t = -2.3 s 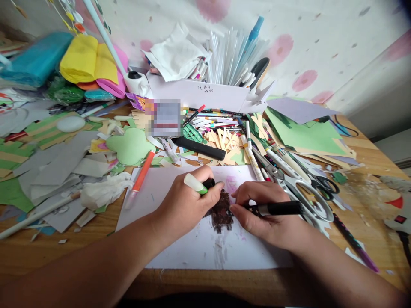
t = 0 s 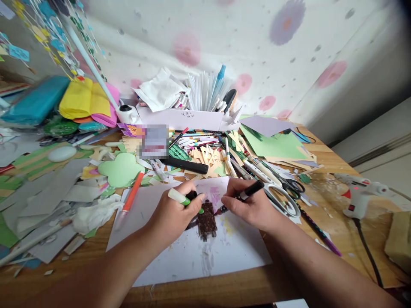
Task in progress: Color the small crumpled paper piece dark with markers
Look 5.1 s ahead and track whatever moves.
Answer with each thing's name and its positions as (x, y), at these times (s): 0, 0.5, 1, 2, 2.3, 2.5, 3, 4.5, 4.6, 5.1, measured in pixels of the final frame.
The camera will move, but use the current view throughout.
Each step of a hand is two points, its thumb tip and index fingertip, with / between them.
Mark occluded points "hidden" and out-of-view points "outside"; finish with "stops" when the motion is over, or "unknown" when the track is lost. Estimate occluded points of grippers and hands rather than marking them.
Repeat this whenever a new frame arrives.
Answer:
green marker with white cap: (184, 200) (184, 200) (184, 201) (173, 202) (168, 193) (181, 208) (188, 219) (158, 207) (161, 201) (156, 207)
black-barreled marker: (241, 197) (241, 198) (242, 198) (249, 188) (256, 171) (243, 183) (242, 196) (323, 208) stops
black marker cap: (191, 195) (191, 196) (191, 195) (181, 194) (171, 182) (190, 198) (199, 207) hidden hidden hidden
left hand: (200, 195)/(190, 204) (200, 195)/(191, 204) (201, 195)/(191, 205) (191, 190)/(183, 203) (182, 182)/(177, 191) (201, 205)/(192, 210) (206, 217)/(202, 219) unknown
right hand: (223, 199)/(232, 205) (224, 203)/(232, 209) (223, 204)/(233, 210) (233, 185)/(240, 192) (252, 170)/(252, 168) (254, 176)/(246, 180) (239, 195)/(243, 199) (314, 219)/(312, 207) (296, 226)/(294, 218) (267, 233)/(264, 230)

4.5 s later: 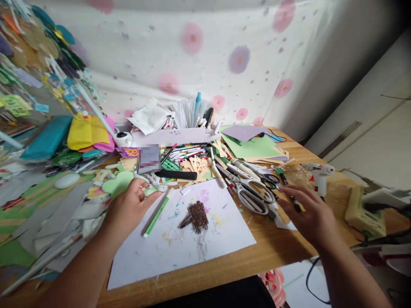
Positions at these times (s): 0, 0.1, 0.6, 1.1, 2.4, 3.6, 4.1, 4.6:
dark brown paper piece: (198, 216) (198, 216) (198, 216) (200, 234) (185, 213) stops
light green flower-shaped paper: (119, 184) (119, 184) (119, 184) (119, 184) (119, 184) (119, 184) (110, 180) hidden
right hand: (280, 200)/(279, 192) (265, 207)/(262, 201) (245, 217)/(241, 214) (247, 217)/(243, 215) (246, 214)/(242, 213) unknown

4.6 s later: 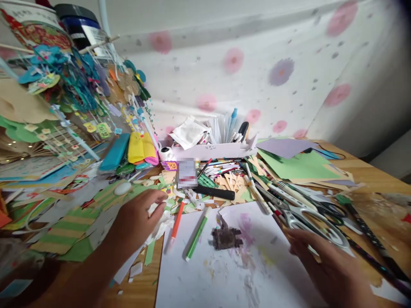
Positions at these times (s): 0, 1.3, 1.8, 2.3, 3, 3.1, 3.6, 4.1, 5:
green marker with white cap: (198, 235) (198, 235) (198, 235) (198, 235) (198, 235) (198, 235) (198, 235) (198, 235) (219, 236)
white pen with black grip: hidden hidden hidden hidden (237, 226) (244, 227) (261, 226) (272, 229) (254, 232)
large white-handled scissors: (308, 221) (308, 221) (298, 221) (316, 215) stops
thick white and yellow marker: (259, 198) hidden (267, 204) (243, 201) stops
right hand: (294, 245)/(287, 235) (306, 207)/(293, 202) (312, 249)/(295, 222) (313, 238)/(312, 243) (251, 221)/(253, 220) (237, 224)/(242, 229) (250, 218)/(255, 224) (249, 219)/(256, 223) (234, 226)/(246, 235)

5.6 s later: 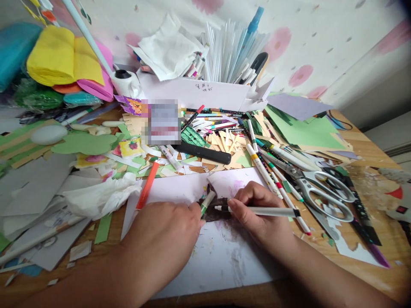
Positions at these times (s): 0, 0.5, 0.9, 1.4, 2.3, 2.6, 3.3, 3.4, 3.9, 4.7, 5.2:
green marker with white cap: (205, 206) (205, 206) (205, 206) (206, 206) (206, 205) (206, 205) (206, 205) (206, 205) (206, 205) (155, 219) (155, 219)
white pen with black grip: (258, 211) (257, 211) (256, 211) (266, 199) (262, 206) (261, 206) (263, 208) (261, 209) (261, 209) (284, 185) (286, 183)
left hand: (196, 220)/(188, 225) (197, 221)/(188, 223) (197, 221)/(189, 223) (197, 223)/(189, 224) (198, 223)/(187, 226) (198, 223)/(188, 224) (197, 224)/(188, 224) (197, 223)/(188, 224) (198, 224)/(189, 224) (176, 196)/(162, 202) (205, 185)/(206, 182)
right hand: (228, 201)/(242, 213) (228, 202)/(242, 213) (228, 201)/(241, 213) (245, 187)/(254, 199) (235, 196)/(249, 208) (236, 195)/(248, 208) (237, 198)/(251, 210) (235, 200)/(249, 213) (234, 200)/(248, 213) (267, 169)/(279, 184) (270, 169)/(278, 184)

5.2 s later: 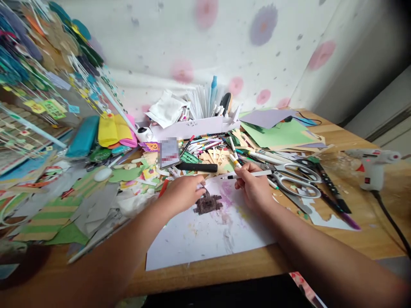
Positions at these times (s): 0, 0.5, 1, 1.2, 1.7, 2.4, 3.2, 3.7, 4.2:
dark brown paper piece: (208, 204) (208, 204) (208, 204) (208, 205) (213, 205) (195, 208) (213, 231) (207, 212) (207, 224)
white pen with black grip: (247, 175) (256, 173) (255, 172) (256, 174) (255, 173) (241, 179) (246, 178) (246, 178) (250, 178)
left hand: (200, 188)/(202, 187) (199, 191)/(200, 192) (203, 188)/(199, 182) (203, 187)/(200, 181) (207, 192)/(209, 193) (186, 205)/(188, 208) (199, 214)/(199, 220) (198, 207)/(195, 211) (198, 219)/(194, 229)
right hand: (235, 167)/(244, 177) (239, 166)/(248, 176) (239, 166)/(249, 176) (240, 167)/(249, 176) (241, 165)/(250, 176) (228, 175)/(236, 183) (229, 174)/(238, 181) (229, 173)/(238, 180) (232, 173)/(241, 180)

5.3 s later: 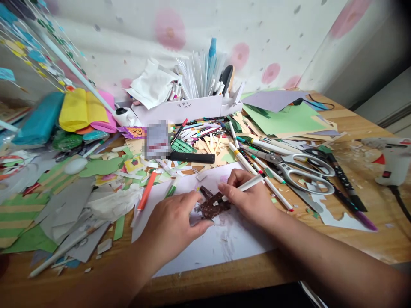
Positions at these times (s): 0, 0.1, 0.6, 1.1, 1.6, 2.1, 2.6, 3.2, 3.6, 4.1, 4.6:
white pen with black grip: (239, 190) (237, 190) (234, 191) (239, 187) (242, 186) (240, 185) (264, 175) (245, 202) (244, 203) (248, 198) (248, 200)
right hand: (220, 184)/(235, 192) (217, 186)/(232, 194) (215, 186)/(229, 196) (223, 181)/(234, 190) (224, 181)/(236, 190) (224, 180)/(235, 191) (247, 164)/(256, 179) (224, 196)/(236, 206) (224, 197)/(236, 206) (228, 192)/(239, 203) (228, 194)/(239, 204)

